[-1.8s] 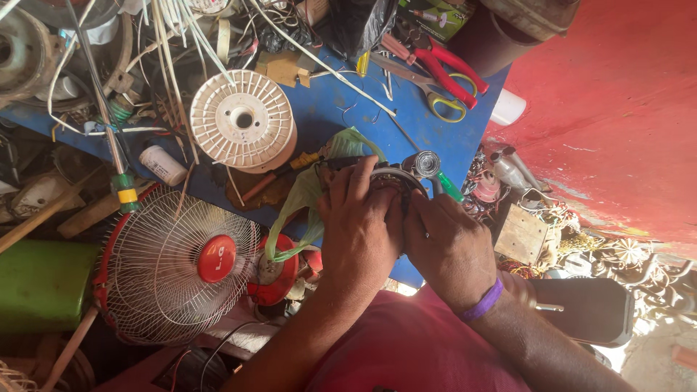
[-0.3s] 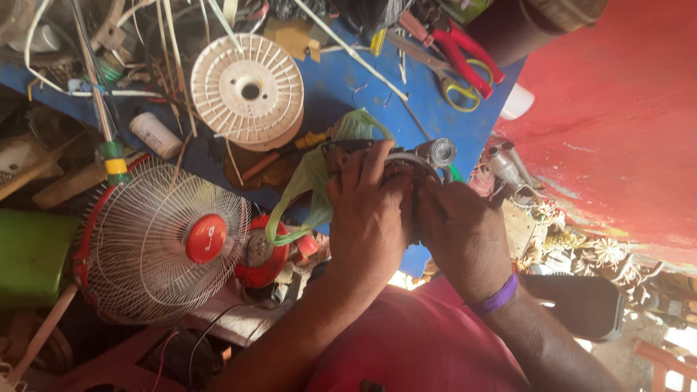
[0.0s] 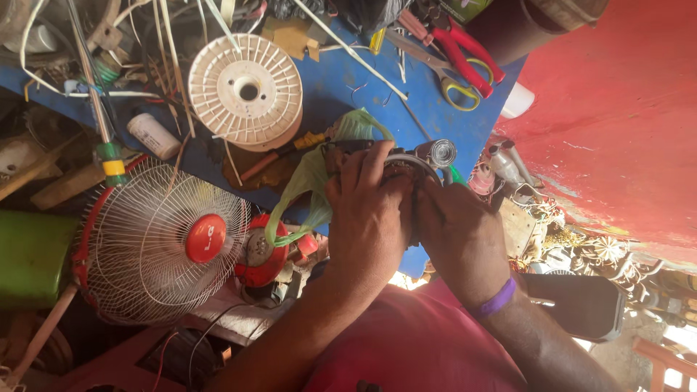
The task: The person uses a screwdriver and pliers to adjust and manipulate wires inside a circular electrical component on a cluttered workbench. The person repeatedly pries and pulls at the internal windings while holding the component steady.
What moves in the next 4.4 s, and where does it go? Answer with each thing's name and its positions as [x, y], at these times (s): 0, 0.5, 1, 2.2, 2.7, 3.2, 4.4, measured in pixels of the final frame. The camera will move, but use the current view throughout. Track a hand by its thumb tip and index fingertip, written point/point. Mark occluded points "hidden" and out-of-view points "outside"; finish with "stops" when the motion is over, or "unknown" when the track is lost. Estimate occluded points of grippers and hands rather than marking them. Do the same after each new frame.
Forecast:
green-handled screwdriver: [445, 167] [445, 167] [445, 167] [445, 167] [445, 167] [445, 167] [462, 189]
round motor stator with copper windings: [403, 194] [402, 199] [406, 197] [403, 201] [404, 201] [405, 201] [409, 227]
left hand: [409, 201]/[408, 185] [409, 203]/[406, 184] [407, 204]/[406, 184] [404, 204]/[403, 186] [402, 203]/[405, 187] [403, 206]/[406, 187] [426, 223]/[423, 208]
right hand: [419, 203]/[422, 188] [422, 203]/[421, 192] [418, 212]/[415, 187] [417, 212]/[417, 190] [418, 208]/[417, 193] [417, 234]/[421, 190] [475, 223]/[467, 193]

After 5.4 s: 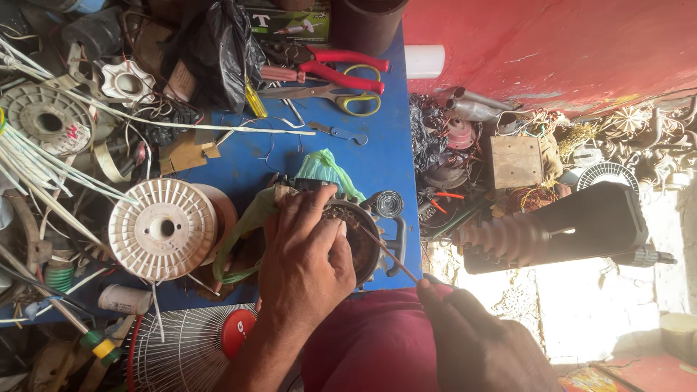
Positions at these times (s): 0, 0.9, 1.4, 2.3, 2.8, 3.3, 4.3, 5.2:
green-handled screwdriver: [409, 274] [439, 286] [451, 291] [453, 259] [456, 261] [452, 262] [448, 260] [458, 224]
red-handled pliers: [316, 61] [316, 61] [321, 63] [615, 245] [553, 303] [542, 331] [506, 304] [524, 288]
round motor stator with copper windings: [342, 242] [328, 248] [332, 244] [341, 239] stops
left hand: [340, 229]/[339, 217] [419, 282]/[424, 261] [420, 267]/[427, 251] [427, 245]/[440, 229] [422, 251]/[442, 232] [417, 252]/[438, 234] [413, 247]/[438, 230] [415, 229]/[446, 199]
right hand: [436, 312]/[429, 285] [457, 261]/[459, 223] [326, 86]/[336, 54] [551, 280]/[542, 241] [523, 323]/[545, 274] [513, 323]/[536, 293] [483, 309]/[520, 252] [494, 299]/[511, 272]

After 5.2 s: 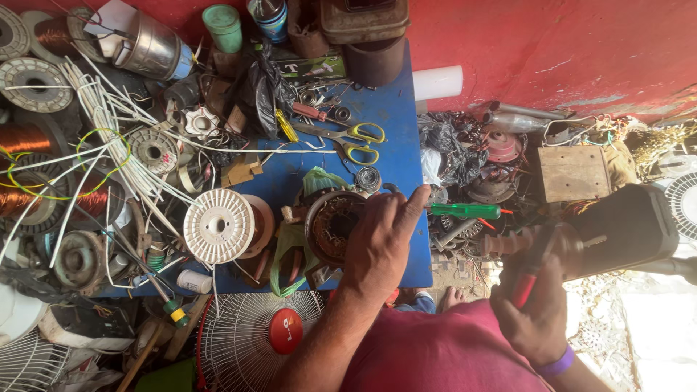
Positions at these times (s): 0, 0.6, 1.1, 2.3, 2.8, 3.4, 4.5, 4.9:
green-handled screwdriver: [436, 209] [438, 215] [431, 212] [437, 225] [437, 230] [436, 222] [435, 219] [436, 227]
red-handled pliers: [529, 278] [519, 261] [526, 261] [522, 278] [510, 274] [517, 271] [523, 266] [500, 250]
left hand: [406, 219]/[424, 188] [411, 220]/[425, 194] [404, 215]/[418, 191] [407, 225]/[420, 210] [405, 228]/[423, 212] [408, 223]/[422, 203] [406, 224]/[421, 202] [412, 224]/[422, 207]
right hand: [501, 290]/[515, 262] [502, 286]/[507, 255] [503, 284]/[512, 250] [492, 292]/[503, 264] [491, 294]/[497, 267] [499, 298]/[503, 269] [495, 290]/[502, 259] [480, 282]/[491, 242]

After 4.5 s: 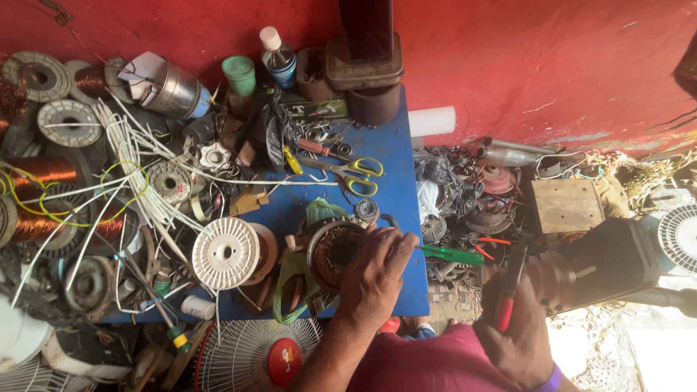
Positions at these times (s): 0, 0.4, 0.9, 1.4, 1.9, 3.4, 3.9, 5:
green-handled screwdriver: [426, 250] [427, 259] [426, 252] [429, 250] [426, 251] [425, 258] [412, 256] [407, 274]
red-handled pliers: [507, 296] [490, 282] [501, 278] [529, 297] [522, 299] [449, 244] [401, 220] [401, 220]
round motor stator with copper windings: [341, 254] [340, 257] [337, 258] [339, 258] [338, 259] [336, 264] [324, 253] [322, 254]
left hand: [399, 255]/[413, 234] [405, 255]/[414, 240] [400, 254]/[414, 229] [400, 257]/[413, 232] [399, 254]/[416, 229] [401, 262]/[411, 232] [379, 253]/[379, 218] [350, 252]/[298, 204]
right hand: [485, 320]/[490, 290] [472, 312]/[481, 273] [475, 307]/[485, 281] [482, 311]/[497, 283] [483, 312]/[494, 287] [448, 268]/[442, 240] [435, 269]/[420, 243] [423, 278]/[418, 258]

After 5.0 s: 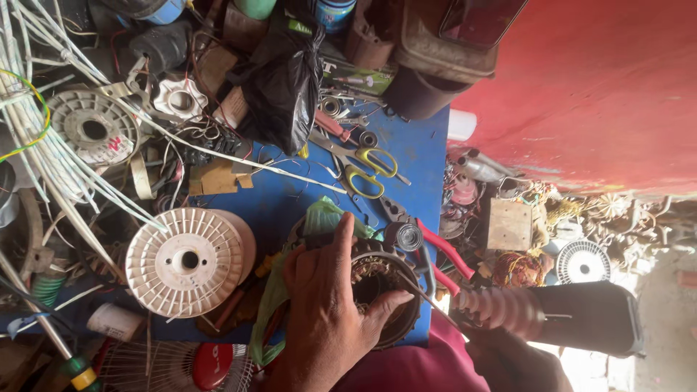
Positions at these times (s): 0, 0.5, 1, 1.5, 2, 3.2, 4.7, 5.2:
green-handled screwdriver: [438, 309] [448, 308] [437, 301] [450, 300] [439, 279] [439, 287] [453, 290] [455, 291]
round motor stator with copper windings: [375, 298] [379, 294] [373, 290] [383, 287] [402, 299] [397, 293] stops
left hand: [411, 300]/[343, 215] [418, 282]/[370, 227] [416, 280]/[368, 235] [418, 275]/[373, 229] [436, 280]/[387, 233] [429, 282]/[380, 233] [431, 271]/[383, 229] [432, 273]/[379, 229]
right hand: [460, 320]/[453, 293] [459, 319]/[453, 295] [465, 319]/[460, 299] [462, 318]/[456, 301] [448, 291]/[439, 284] [466, 316]/[456, 295] [481, 311]/[465, 293] [478, 310]/[463, 294]

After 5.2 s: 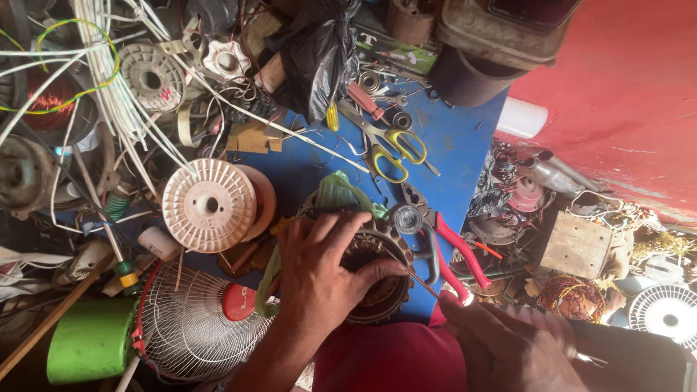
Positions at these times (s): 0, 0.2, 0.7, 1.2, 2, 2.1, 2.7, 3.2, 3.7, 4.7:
green-handled screwdriver: [437, 296] [420, 275] [438, 297] [438, 298] [424, 285] [434, 307] [425, 296] [425, 295] [422, 280] [450, 303]
left hand: [405, 268]/[365, 213] [401, 266]/[368, 215] [404, 268]/[367, 212] [403, 268]/[368, 214] [403, 275]/[368, 215] [402, 273]/[367, 212] [401, 271]/[368, 215] [404, 272]/[370, 216] [404, 268]/[370, 217] [387, 259]/[384, 250]
right hand: [455, 321]/[444, 300] [442, 304]/[430, 290] [467, 329]/[456, 311] [456, 323]/[448, 302] [445, 323]/[440, 302] [450, 327]/[445, 308] [442, 321]/[436, 295] [436, 327]/[433, 300] [441, 319]/[429, 295] [451, 340]/[451, 313]

